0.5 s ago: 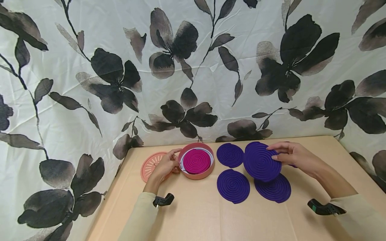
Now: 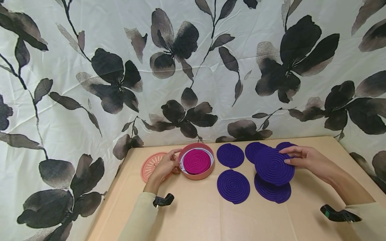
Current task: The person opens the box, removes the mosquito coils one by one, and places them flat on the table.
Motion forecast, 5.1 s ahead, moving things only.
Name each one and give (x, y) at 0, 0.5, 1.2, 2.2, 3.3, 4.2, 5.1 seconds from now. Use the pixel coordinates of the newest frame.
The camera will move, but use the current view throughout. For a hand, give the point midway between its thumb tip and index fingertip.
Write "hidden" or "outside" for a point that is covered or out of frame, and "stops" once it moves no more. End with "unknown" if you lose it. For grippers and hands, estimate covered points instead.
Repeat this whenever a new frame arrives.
purple mosquito coil: (274, 167) (283, 170) (297, 172) hidden (310, 178) stops
right hand: (284, 157) (293, 162) (306, 164) unknown

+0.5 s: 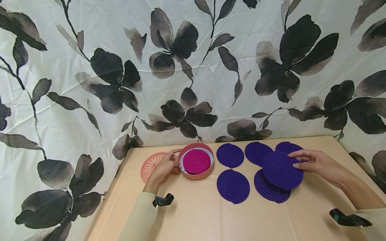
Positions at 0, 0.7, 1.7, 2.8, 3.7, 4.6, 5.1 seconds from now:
purple mosquito coil: (283, 170) (297, 172) hidden (310, 177) stops
right hand: (293, 161) (306, 164) unknown

